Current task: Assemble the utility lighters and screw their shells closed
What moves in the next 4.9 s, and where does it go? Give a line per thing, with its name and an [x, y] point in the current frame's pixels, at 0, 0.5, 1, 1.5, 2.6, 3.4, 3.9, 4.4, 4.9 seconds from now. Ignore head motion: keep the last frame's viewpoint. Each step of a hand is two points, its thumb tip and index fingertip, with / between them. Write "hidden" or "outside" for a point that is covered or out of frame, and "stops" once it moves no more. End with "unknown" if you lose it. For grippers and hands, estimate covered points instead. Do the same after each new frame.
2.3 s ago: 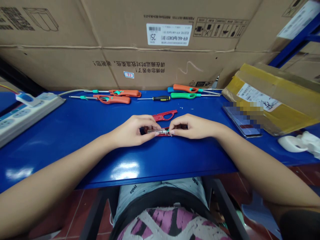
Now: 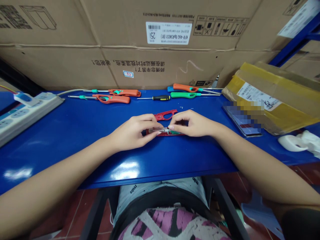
left hand: [159, 132]/[165, 130] [158, 131]/[166, 129] [158, 132]/[164, 129] [155, 140]/[160, 128] [156, 130]/[154, 130] [159, 132]/[157, 128] [160, 137]/[156, 132] stops
right hand: [170, 128]/[172, 132] [166, 126]/[171, 133] [166, 126]/[172, 130] [165, 128]/[169, 132] [165, 128]/[168, 130] [165, 130]/[166, 131] [166, 130]/[165, 128] [177, 132]/[179, 127] [178, 139]/[179, 133]

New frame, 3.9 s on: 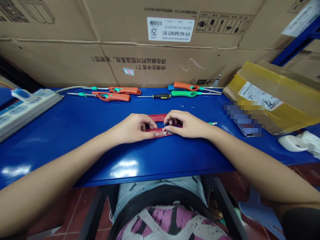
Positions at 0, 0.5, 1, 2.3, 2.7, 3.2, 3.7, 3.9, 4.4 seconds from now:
left hand: [160, 135]/[156, 130] [161, 135]/[158, 131] [159, 135]/[158, 132] [158, 134]/[157, 131] [158, 135]/[157, 131] [159, 135]/[158, 131] [161, 138]/[169, 137] stops
right hand: [166, 129]/[165, 126] [178, 130]/[179, 126] [178, 137]/[179, 132] [176, 136]/[178, 134] [179, 134]/[177, 132] [177, 135]/[177, 131] [179, 133]/[178, 133] [180, 133]/[176, 132] [181, 131]/[176, 131]

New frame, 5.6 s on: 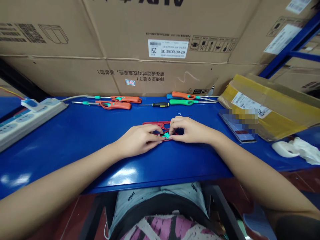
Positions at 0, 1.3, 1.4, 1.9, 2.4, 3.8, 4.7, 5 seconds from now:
red lighter shell half: [159, 125] [159, 125] [158, 125] [158, 120] [161, 126] [160, 136] stops
left hand: [159, 142]/[165, 142] [150, 124]/[150, 120] [150, 127]/[149, 122] [147, 118]/[147, 120] [148, 128]/[152, 127] [150, 141]/[153, 135] [150, 141]/[151, 135] [152, 139]/[153, 135]
right hand: [171, 137]/[172, 139] [176, 121]/[175, 120] [175, 122]/[174, 122] [173, 119]/[174, 122] [172, 129]/[171, 134] [168, 140]/[166, 133] [167, 141]/[166, 133] [167, 136]/[161, 131]

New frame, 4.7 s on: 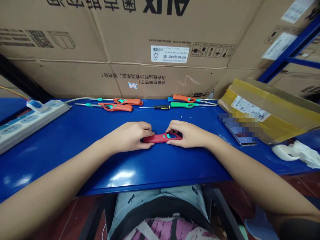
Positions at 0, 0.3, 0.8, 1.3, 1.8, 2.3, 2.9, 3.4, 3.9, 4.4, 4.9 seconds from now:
red utility lighter body with metal nozzle: [162, 139] [162, 136] [162, 136] [161, 133] [162, 129] [165, 129] [164, 136] [164, 137] [165, 132] [167, 131] [166, 134]
red lighter shell half: [161, 137] [161, 135] [161, 135] [161, 132] [161, 128] [165, 129] [164, 135] [164, 137] [165, 132] [167, 131] [166, 135]
left hand: [151, 143]/[153, 137] [154, 141]/[155, 136] [159, 140]/[153, 140] [156, 137]/[151, 137] [155, 132]/[152, 131] [161, 124]/[163, 126] [160, 143]/[167, 133] [161, 145]/[161, 141] [157, 121]/[157, 135] [158, 132]/[160, 125] [162, 135]/[160, 130]
right hand: [169, 143]/[167, 135] [169, 138]/[162, 133] [167, 137]/[168, 136] [171, 134]/[169, 132] [173, 130]/[173, 128] [169, 135]/[166, 127] [170, 140]/[162, 134] [170, 142]/[169, 141] [175, 139]/[178, 140] [178, 136]/[178, 136] [183, 120]/[183, 119]

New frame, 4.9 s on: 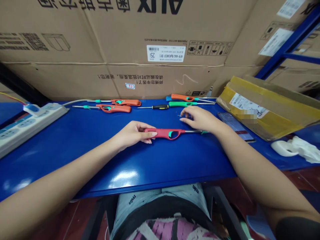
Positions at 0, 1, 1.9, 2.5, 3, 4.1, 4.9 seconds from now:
red utility lighter body with metal nozzle: [165, 134] [171, 139] [177, 144] stops
red lighter shell half: [165, 135] [171, 139] [177, 144] stops
small silver screw: hidden [178, 115] [162, 137] [148, 146] [154, 146] [159, 141] [163, 137]
left hand: [161, 135]/[159, 130] [160, 143]/[160, 134] [164, 150]/[164, 141] [153, 152]/[157, 136] [153, 148]/[157, 145] [159, 141]/[158, 141] [163, 143]/[161, 135]
right hand: [181, 120]/[182, 118] [176, 114]/[179, 115] [164, 138]/[162, 138] [165, 138]/[164, 137] [165, 139]/[162, 135] [165, 139]/[162, 137] [164, 137]/[165, 138]

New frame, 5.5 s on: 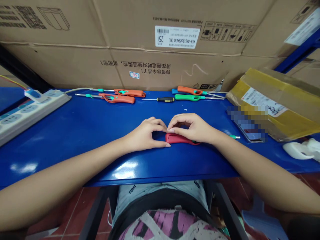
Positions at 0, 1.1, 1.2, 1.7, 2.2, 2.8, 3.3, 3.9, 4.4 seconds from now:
small silver screw: [167, 131] [169, 135] [169, 135] [169, 136] [168, 137] [168, 137] hidden hidden hidden
black and yellow screwdriver: [162, 99] [162, 99] [162, 99] [162, 99] [162, 99] [162, 99] [162, 99] [162, 93] [175, 100]
right hand: [170, 131]/[168, 133] [171, 135]/[169, 137] [171, 135]/[169, 138] [170, 136]/[169, 138] [170, 138]/[168, 139] [170, 134]/[167, 135] [180, 105]/[177, 100] [166, 93]/[167, 90] [186, 73]/[181, 83]

